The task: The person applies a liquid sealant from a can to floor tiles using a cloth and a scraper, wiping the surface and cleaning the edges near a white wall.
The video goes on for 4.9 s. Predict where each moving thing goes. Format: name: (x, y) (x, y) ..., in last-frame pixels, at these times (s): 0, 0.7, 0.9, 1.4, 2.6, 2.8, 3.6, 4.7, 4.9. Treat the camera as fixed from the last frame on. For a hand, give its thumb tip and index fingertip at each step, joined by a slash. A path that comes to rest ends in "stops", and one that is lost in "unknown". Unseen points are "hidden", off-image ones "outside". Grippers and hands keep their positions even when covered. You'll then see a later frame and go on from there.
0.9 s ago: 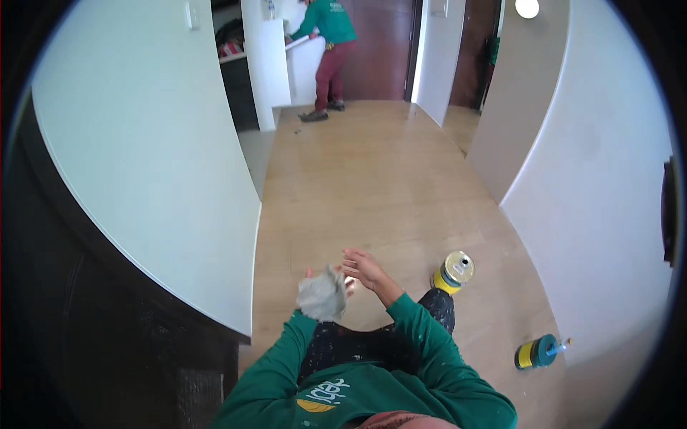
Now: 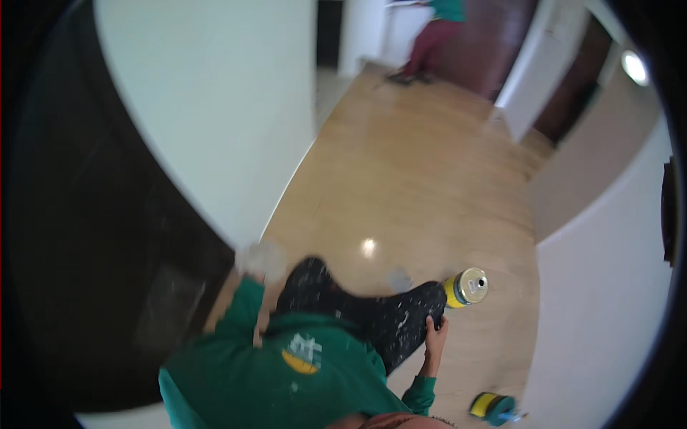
grey-white cloth: (261, 262) (239, 344) (232, 350) (232, 294) (331, 274) (324, 237) (318, 247) (290, 264) (285, 265)
left hand: (243, 242)/(260, 243) (216, 302)/(223, 306) (229, 288)/(234, 294) (265, 253)/(265, 261) (325, 228)/(353, 247) (271, 236)/(295, 240) (250, 298)/(239, 292) (247, 304)/(238, 298) (246, 305)/(237, 299)
right hand: (428, 318)/(437, 315) (410, 402)/(387, 393) (394, 415)/(371, 408) (526, 375)/(517, 361) (337, 263)/(342, 255) (335, 230)/(335, 222) (297, 252)/(298, 246) (274, 259)/(271, 254) (270, 259)/(267, 256)

